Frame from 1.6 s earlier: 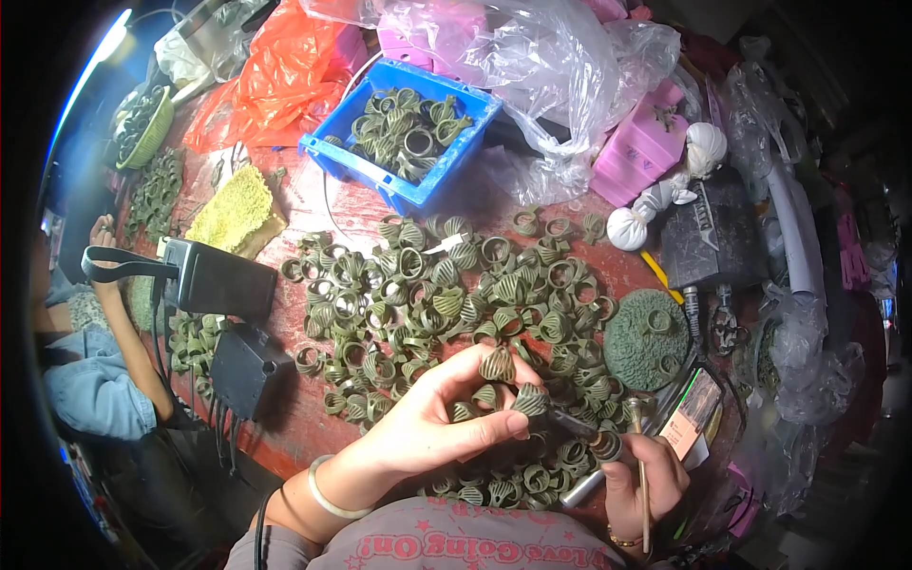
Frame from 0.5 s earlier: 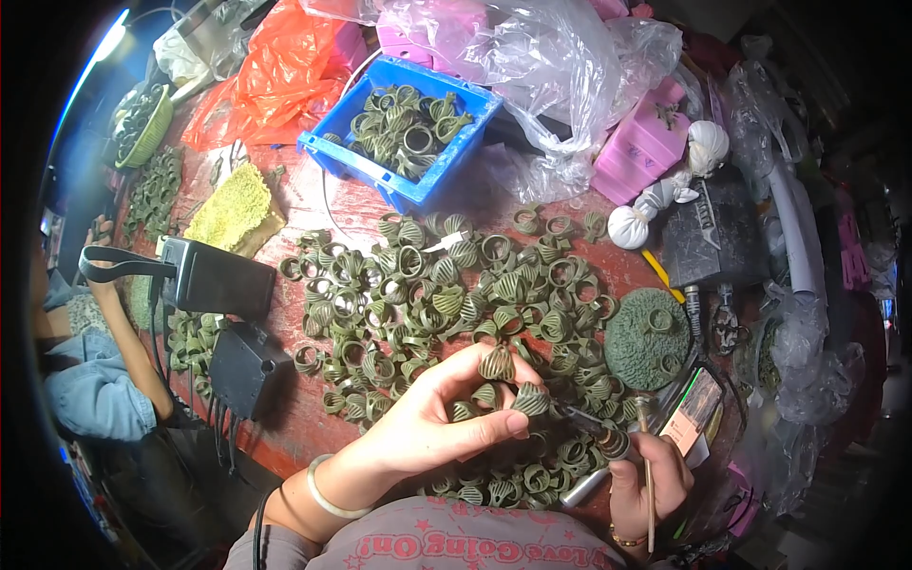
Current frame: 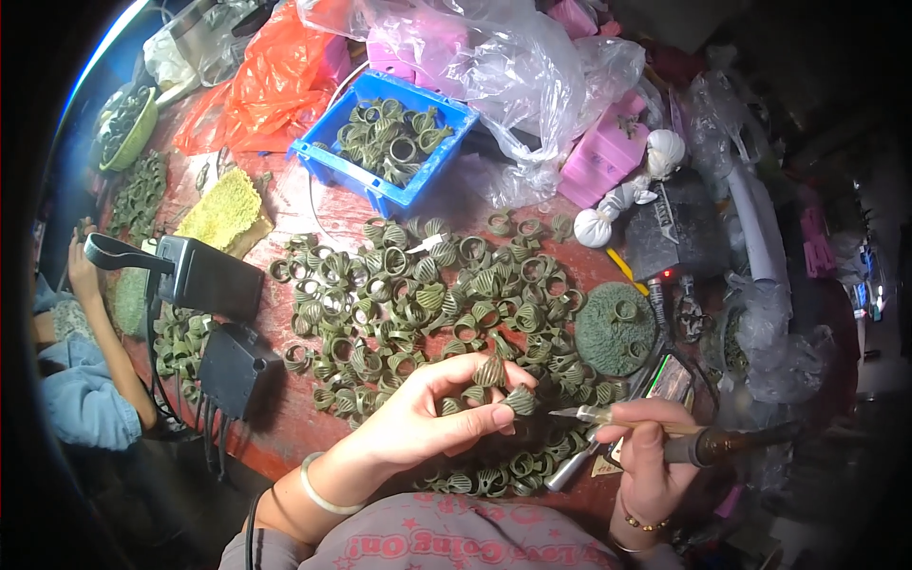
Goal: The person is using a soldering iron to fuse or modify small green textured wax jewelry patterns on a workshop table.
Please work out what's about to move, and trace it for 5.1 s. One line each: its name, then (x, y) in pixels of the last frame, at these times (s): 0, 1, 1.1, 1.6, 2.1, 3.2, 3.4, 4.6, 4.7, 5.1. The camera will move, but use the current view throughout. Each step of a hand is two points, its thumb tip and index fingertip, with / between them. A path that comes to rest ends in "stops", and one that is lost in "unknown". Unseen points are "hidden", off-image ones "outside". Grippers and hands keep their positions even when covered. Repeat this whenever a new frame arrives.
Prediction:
soldering iron: (708, 447) (691, 445) (695, 447) (681, 441) (683, 446) (691, 462) (692, 447) (580, 427) (580, 429) (592, 428)
wooden-handled scalpel: (648, 423) (642, 429) (649, 427) (650, 420) (650, 422) (644, 437) (650, 425) (619, 440) (619, 440) (627, 443)
bunch of green wax rings: (484, 382) (489, 396) (484, 392) (483, 390) (483, 391) (481, 393) (477, 386) (465, 361) stops
green ribbed wax ring: (520, 400) (525, 417) (521, 413) (519, 410) (521, 412) (521, 411) (516, 403) (506, 378) stops
left hand: (510, 416)/(520, 387) (515, 432)/(528, 399) (510, 433)/(525, 399) (511, 426)/(525, 393) (509, 432)/(522, 399) (507, 425)/(519, 393) (507, 419)/(518, 385) (494, 392)/(504, 361) stops
right hand: (644, 421)/(624, 405) (619, 428)/(591, 419) (622, 426)/(597, 417) (620, 414)/(599, 408) (617, 420)/(600, 413) (622, 439)/(592, 433) (629, 433)/(606, 426) (570, 444)/(602, 424) (569, 445)/(602, 424) (581, 443)/(611, 422)

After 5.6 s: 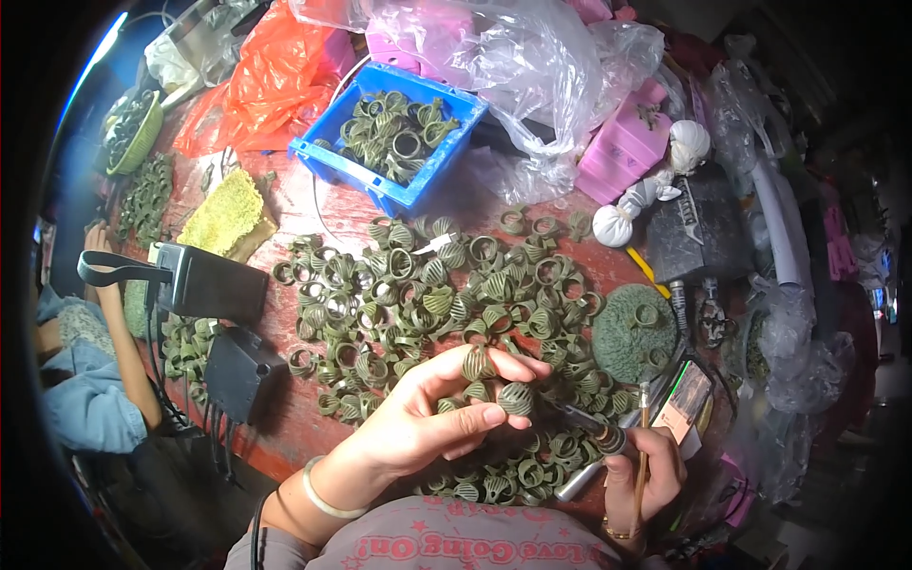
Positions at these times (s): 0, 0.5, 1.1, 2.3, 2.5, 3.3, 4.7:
soldering iron: (610, 437) (611, 442) (680, 343) (618, 426) (617, 435) (679, 484) (668, 485)
wooden-handled scalpel: (643, 456) (645, 456) (679, 409) (647, 446) (653, 454) (644, 461) (648, 462)
bunch of green wax rings: (476, 375) (476, 376) (477, 396) (476, 381) (477, 387) (485, 384) (483, 394)
green ribbed wax ring: (657, 356) (657, 356) (658, 360) (530, 391) (529, 397) (530, 416) (530, 420)
left hand: (501, 415)/(520, 373) (495, 415)/(522, 376) (497, 434)/(506, 420) (505, 402)/(515, 385) (508, 410)/(508, 397) (522, 423)/(512, 396) (513, 422)/(511, 401)
right hand: (595, 457)/(627, 433) (596, 461)/(624, 434) (646, 379)/(680, 368) (600, 444)/(627, 417) (603, 453)/(634, 420) (612, 461)/(618, 437) (604, 458)/(608, 440)

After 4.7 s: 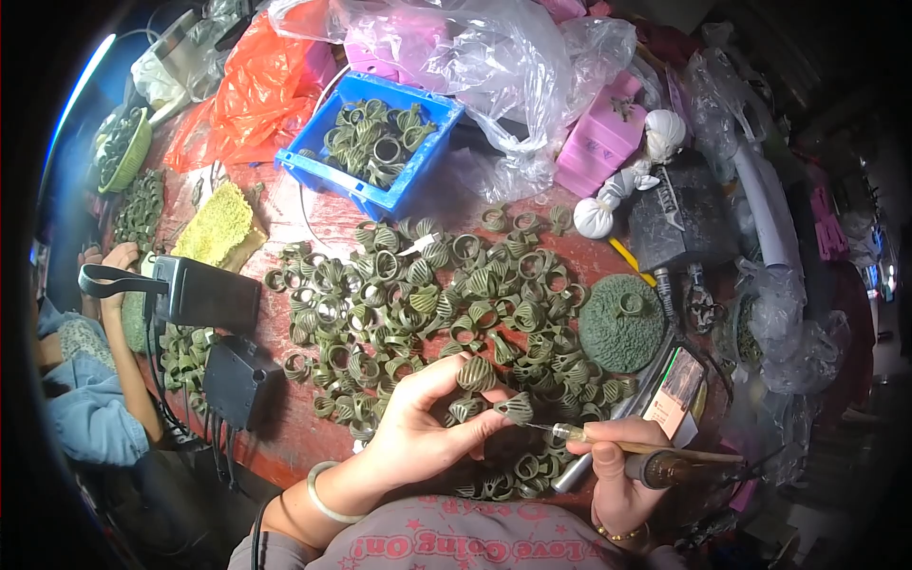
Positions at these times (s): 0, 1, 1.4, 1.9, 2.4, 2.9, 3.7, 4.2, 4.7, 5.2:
bunch of green wax rings: (472, 388) (479, 388) (475, 386) (475, 387) (479, 387) (478, 385) (478, 386) (497, 399) (487, 394) (485, 390)

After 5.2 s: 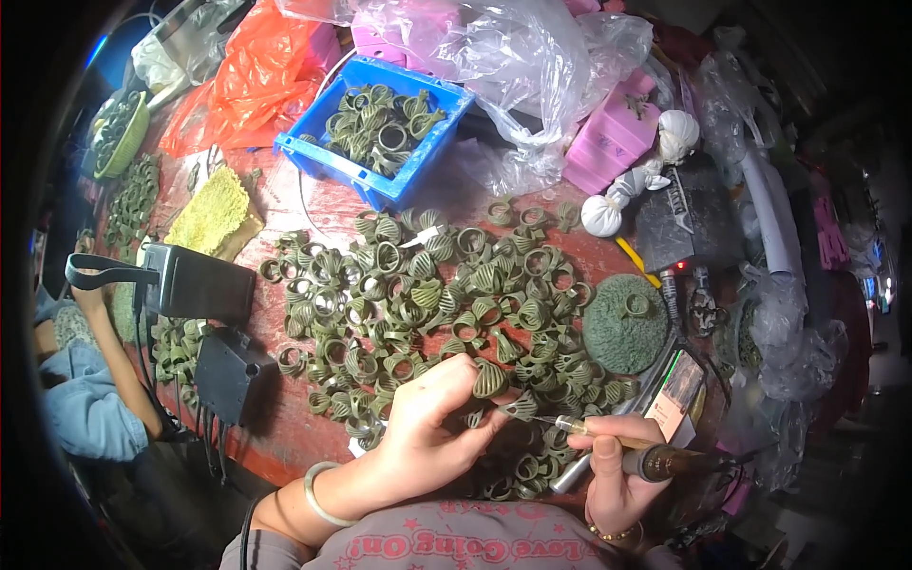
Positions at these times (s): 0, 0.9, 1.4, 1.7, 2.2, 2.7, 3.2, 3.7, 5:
soldering iron: (656, 463) (655, 460) (659, 488) (665, 462) (657, 472) (652, 478) (690, 453) (590, 426) (581, 432)
wooden-handled scalpel: (637, 443) (637, 442) (636, 461) (642, 444) (639, 449) (635, 455) (666, 432) (626, 440) (618, 445)
bunch of green wax rings: (486, 389) (482, 387) (500, 400) (486, 391) (491, 394) (493, 397) (470, 377) (464, 370) (465, 372)
green ribbed wax ring: (522, 408) (519, 405) (530, 421) (524, 411) (526, 412) (526, 416) (513, 396) (506, 383) (506, 383)
left hand: (498, 413)/(492, 397) (500, 413)/(492, 398) (507, 422)/(505, 405) (504, 417)/(500, 400) (492, 417)/(495, 400) (500, 417)/(482, 410) (495, 406)/(493, 382) (490, 399)/(486, 383) (492, 398)/(487, 375)
right hand: (593, 439)/(602, 422) (589, 438)/(602, 420) (591, 450)/(595, 433) (600, 439)/(605, 421) (593, 443)/(594, 426) (585, 447)/(588, 431) (632, 427)/(636, 406) (575, 442)/(607, 420) (564, 445)/(599, 425)

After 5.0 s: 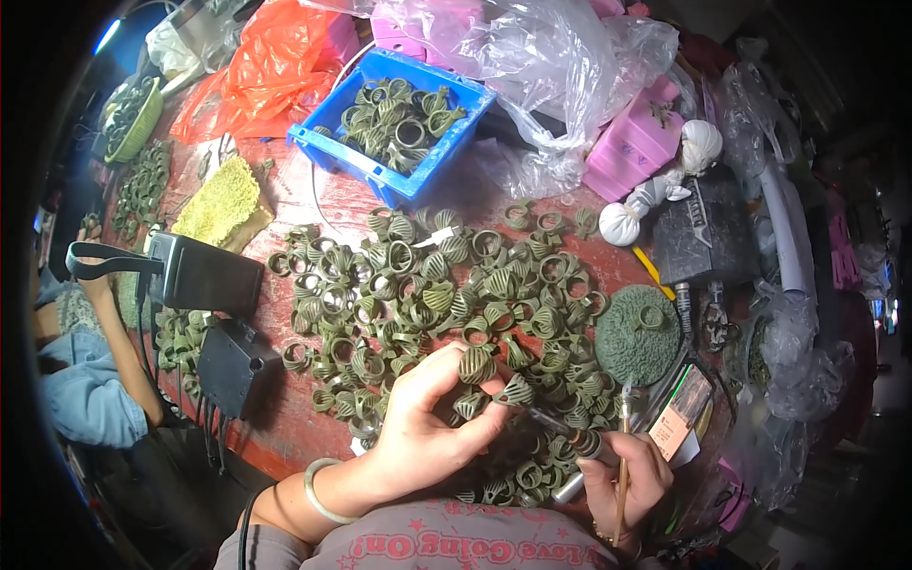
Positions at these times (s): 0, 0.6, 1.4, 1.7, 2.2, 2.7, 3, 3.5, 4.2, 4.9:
soldering iron: (587, 443) (588, 442) (585, 443) (595, 443) (591, 440) (593, 439) (596, 437) (599, 441) (598, 446) (612, 440)
bunch of green wax rings: (475, 378) (473, 378) (477, 381) (476, 381) (475, 381) (471, 382) (471, 381) (468, 380) (471, 374) (469, 360)
green ribbed wax ring: (516, 392) (515, 392) (518, 395) (518, 395) (516, 395) (515, 396) (513, 397) (512, 398) (508, 403) (490, 390)
right hand: (570, 456)/(606, 437) (570, 457)/(607, 438) (572, 457)/(606, 440) (577, 458)/(612, 441) (572, 455)/(610, 438) (573, 456)/(612, 437) (577, 453)/(615, 435) (580, 457)/(616, 437) (578, 461)/(615, 440) (591, 452)/(625, 438)

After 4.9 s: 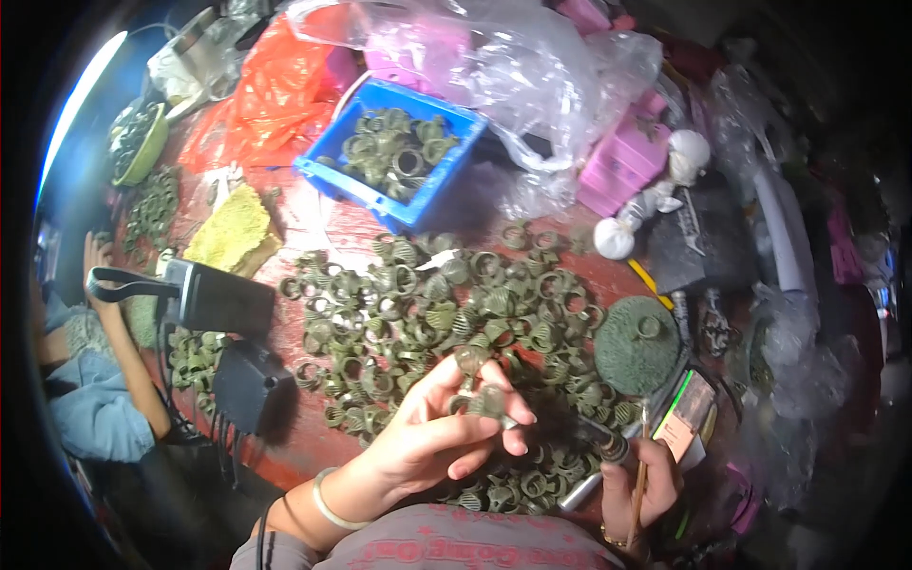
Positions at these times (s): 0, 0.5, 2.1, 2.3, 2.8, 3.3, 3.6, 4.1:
soldering iron: (613, 447) (600, 397) (610, 449) (615, 439) (602, 445) (592, 445) stops
wooden-handled scalpel: (641, 469) (623, 421) (649, 475) (651, 468) (643, 468) (636, 467) stops
bunch of green wax rings: (467, 375) (491, 411) (471, 395) stops
green ribbed wax ring: (489, 403) (488, 432) (472, 415) stops
green ribbed wax ring: hidden (582, 406) (521, 407) stops
left hand: (491, 426)/(501, 380) (524, 455)/(517, 436) (516, 430)/(504, 416) (513, 431)/(507, 417) stops
right hand: (593, 460)/(626, 445) (576, 417)/(606, 395) (602, 467)/(632, 444) (605, 458)/(635, 442) (587, 465)/(624, 444) stops

